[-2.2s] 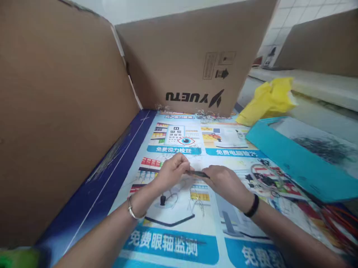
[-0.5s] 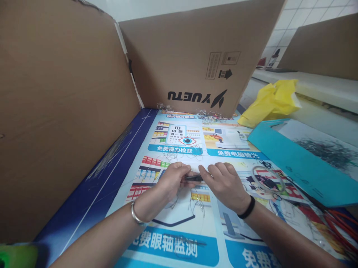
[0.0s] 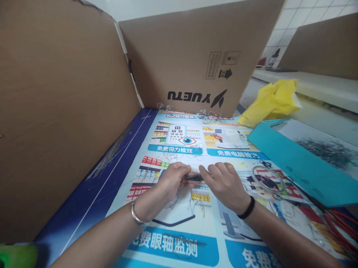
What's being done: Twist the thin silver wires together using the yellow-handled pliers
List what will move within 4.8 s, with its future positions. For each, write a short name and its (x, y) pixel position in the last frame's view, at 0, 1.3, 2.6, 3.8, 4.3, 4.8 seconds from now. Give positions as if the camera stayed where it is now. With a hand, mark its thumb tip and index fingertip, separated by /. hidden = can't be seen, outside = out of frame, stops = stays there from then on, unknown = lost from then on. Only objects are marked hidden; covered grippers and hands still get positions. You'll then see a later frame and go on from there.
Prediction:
yellow-handled pliers: (198, 178) (202, 181) (206, 173) (206, 171) stops
bunch of thin silver wires: (186, 179) (192, 178) (189, 169) (169, 157) stops
left hand: (195, 166)/(190, 172) (192, 172)/(196, 177) (188, 165)/(191, 166) (164, 156)/(168, 157) (160, 159)/(167, 160) (165, 159)/(170, 158)
right hand: (207, 174)/(200, 168) (211, 181)/(208, 185) (202, 174)/(206, 179) (203, 171)/(205, 175) stops

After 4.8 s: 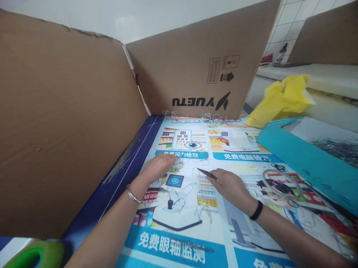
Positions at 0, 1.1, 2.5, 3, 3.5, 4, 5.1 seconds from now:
yellow-handled pliers: (211, 175) (210, 175) (213, 172) (217, 170) (219, 167) (217, 169) (215, 168)
bunch of thin silver wires: (177, 163) (178, 161) (185, 165) (190, 166) (200, 174) (200, 176) (201, 171)
left hand: (171, 164)/(176, 163) (175, 163)/(178, 162) (182, 160)/(173, 162) (185, 163)/(181, 161) (194, 172)/(191, 171) (196, 172)/(192, 171) (196, 172)/(196, 163)
right hand: (209, 176)/(210, 179) (209, 176)/(210, 179) (210, 173)/(212, 178) (212, 171)/(216, 179) (213, 169)/(218, 177) (211, 172)/(214, 179) (208, 173)/(214, 179)

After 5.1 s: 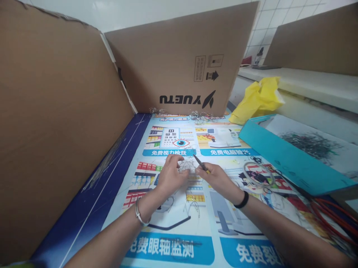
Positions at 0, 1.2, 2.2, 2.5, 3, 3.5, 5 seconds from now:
bunch of thin silver wires: (189, 168) (190, 172) (189, 175) (185, 177) (186, 175) (189, 177) (189, 177)
left hand: (184, 170)/(184, 161) (180, 168)/(187, 157) (181, 168)/(183, 167) (178, 168)/(182, 167) (177, 168)/(180, 170) (180, 171)/(183, 172) (180, 171)/(182, 173)
right hand: (196, 169)/(202, 175) (197, 169)/(204, 176) (197, 171)/(200, 176) (201, 169)/(205, 174) (214, 164)/(212, 166) (211, 165)/(206, 163) (213, 163)/(212, 162)

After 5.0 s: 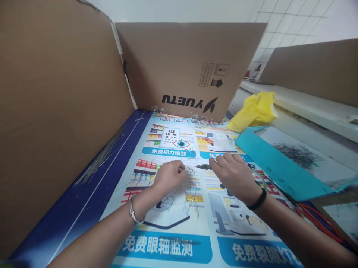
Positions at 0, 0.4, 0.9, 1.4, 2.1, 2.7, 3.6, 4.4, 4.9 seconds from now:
yellow-handled pliers: (207, 167) (208, 168) (206, 172) (207, 173) (207, 173) (207, 174) (206, 174) (205, 173) (211, 168)
right hand: (216, 165)/(214, 164) (213, 167)/(213, 168) (212, 171)/(212, 172) (213, 171)/(213, 173) (213, 173)/(213, 174) (213, 170)/(213, 171) (212, 170)/(212, 171) (210, 170)/(211, 171) (206, 169)/(209, 169)

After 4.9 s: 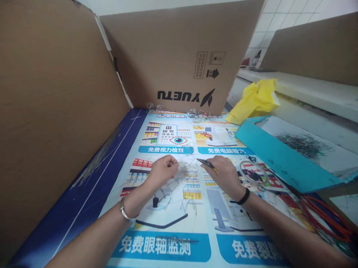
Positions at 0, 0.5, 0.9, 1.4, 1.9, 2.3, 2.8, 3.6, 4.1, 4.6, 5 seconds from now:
bunch of thin silver wires: (186, 171) (185, 170) (185, 172) (188, 173) (189, 173) (189, 174) (188, 173) (190, 177) stops
left hand: (176, 167)/(177, 167) (173, 168)/(178, 163) (175, 166)/(178, 165) (182, 167)/(184, 170) (182, 167)/(186, 168) (183, 168)/(185, 171) (180, 168)/(182, 171) (183, 173)/(185, 174) stops

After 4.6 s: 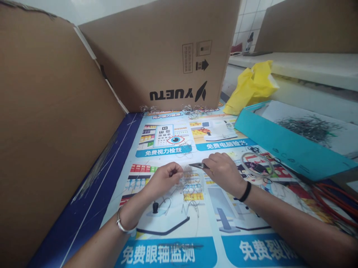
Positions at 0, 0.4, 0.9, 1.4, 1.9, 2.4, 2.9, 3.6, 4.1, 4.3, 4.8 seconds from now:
yellow-handled pliers: (202, 165) (202, 165) (202, 166) (202, 166) (204, 165) (198, 171) (197, 173) stops
right hand: (204, 165)/(205, 166) (203, 165)/(205, 166) (202, 166)/(204, 166) (202, 167)/(204, 167) (202, 166)/(204, 165) (202, 170)/(203, 169) (200, 172)/(203, 172) (205, 167)/(205, 169) stops

